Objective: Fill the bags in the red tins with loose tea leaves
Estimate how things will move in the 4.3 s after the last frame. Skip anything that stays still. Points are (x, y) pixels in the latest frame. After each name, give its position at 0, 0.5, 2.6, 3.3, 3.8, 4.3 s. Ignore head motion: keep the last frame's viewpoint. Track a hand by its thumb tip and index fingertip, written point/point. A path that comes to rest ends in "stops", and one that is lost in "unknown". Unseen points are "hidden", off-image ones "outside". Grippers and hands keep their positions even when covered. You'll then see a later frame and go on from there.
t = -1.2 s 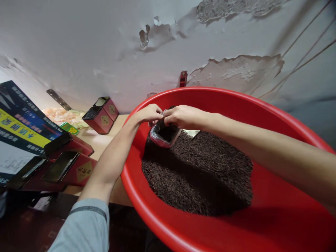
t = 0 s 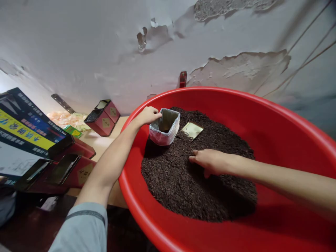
red tea tin with plastic bag liner: (164, 128) (172, 132) hidden (165, 129) (159, 130) (171, 137)
left hand: (160, 115)/(155, 119) (172, 118)/(165, 122) unknown
right hand: (209, 176)/(191, 161) (206, 158)/(197, 158) (216, 173)/(194, 160) (216, 174)/(197, 164) (218, 182)/(196, 162) (212, 188)/(191, 161)

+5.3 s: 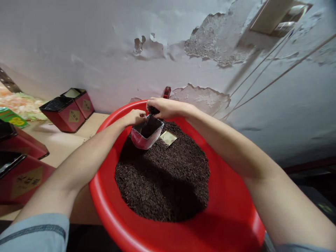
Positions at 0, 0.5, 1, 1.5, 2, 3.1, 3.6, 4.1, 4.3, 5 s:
gold and black tin lid: (168, 139) (168, 139) (168, 138) (176, 131) (166, 102) (156, 129) (186, 132) (194, 139) (197, 139) (197, 139)
left hand: (146, 120)/(144, 122) (146, 120)/(144, 120) (145, 120)/(143, 119) (145, 119)/(143, 120) (145, 113)/(142, 121) (138, 121)/(140, 124) (146, 112)/(148, 113) (146, 113)/(148, 113) (146, 113)/(149, 114) (150, 115)/(151, 115)
right hand: (155, 117)/(150, 114) (166, 127)/(163, 131) (171, 138)/(172, 133) (183, 133)/(181, 132) (174, 107)/(175, 107) (170, 124)/(165, 126) (195, 133)/(193, 133) (198, 133)/(199, 130) (173, 139)/(173, 130) (164, 141)/(166, 141)

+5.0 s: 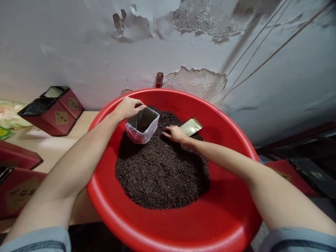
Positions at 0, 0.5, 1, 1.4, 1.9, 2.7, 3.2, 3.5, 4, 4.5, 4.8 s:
left hand: (144, 107)/(145, 107) (145, 105)/(145, 107) (139, 99)/(143, 108) (140, 98)/(143, 108) (141, 100)/(141, 109) (143, 104)/(141, 109) stops
right hand: (162, 133)/(164, 132) (171, 73)/(161, 82) (168, 67)/(154, 76) (157, 72)/(145, 83) (166, 133)/(167, 132) (158, 147)/(159, 141) (165, 95)/(163, 100) (157, 65)/(153, 74) (155, 64)/(150, 79) (159, 121)/(158, 120) (158, 137)/(158, 138)

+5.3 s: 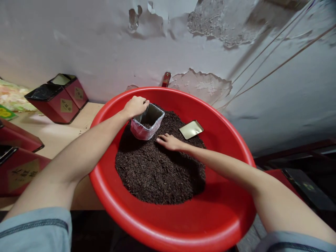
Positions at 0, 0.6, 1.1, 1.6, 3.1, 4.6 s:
left hand: (149, 101)/(146, 106) (153, 104)/(151, 104) (147, 111)/(153, 104) (143, 112)/(153, 105) (147, 109)/(152, 104) (148, 95)/(149, 107)
right hand: (157, 138)/(159, 135) (161, 125)/(165, 129) (166, 67)/(158, 77) (160, 74)/(154, 84) (159, 139)/(163, 141) (165, 76)/(157, 82)

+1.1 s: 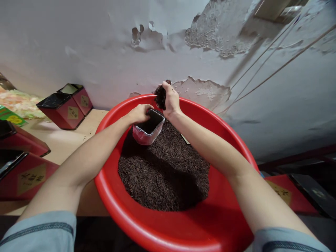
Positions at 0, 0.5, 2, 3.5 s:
left hand: (148, 117)/(154, 111) (145, 118)/(154, 111) (148, 115)/(154, 110) (150, 102)/(151, 113)
right hand: (166, 77)/(159, 86) (161, 83)/(155, 92) (161, 144)/(165, 146) (165, 86)/(158, 91)

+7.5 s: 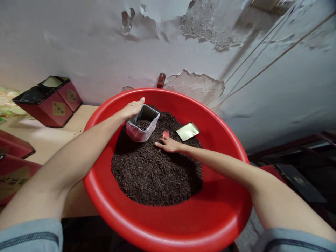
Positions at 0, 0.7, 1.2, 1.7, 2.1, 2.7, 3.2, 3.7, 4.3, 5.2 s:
left hand: (145, 98)/(143, 109) (143, 92)/(148, 105) (131, 79)/(153, 96) (142, 80)/(154, 101) (147, 98)/(147, 98) (141, 124)/(144, 126) (139, 120)/(144, 124) (136, 123)/(140, 129) (139, 121)/(146, 123) (135, 126)/(139, 133)
right hand: (153, 142)/(159, 138) (161, 114)/(162, 117) (150, 87)/(149, 94) unknown

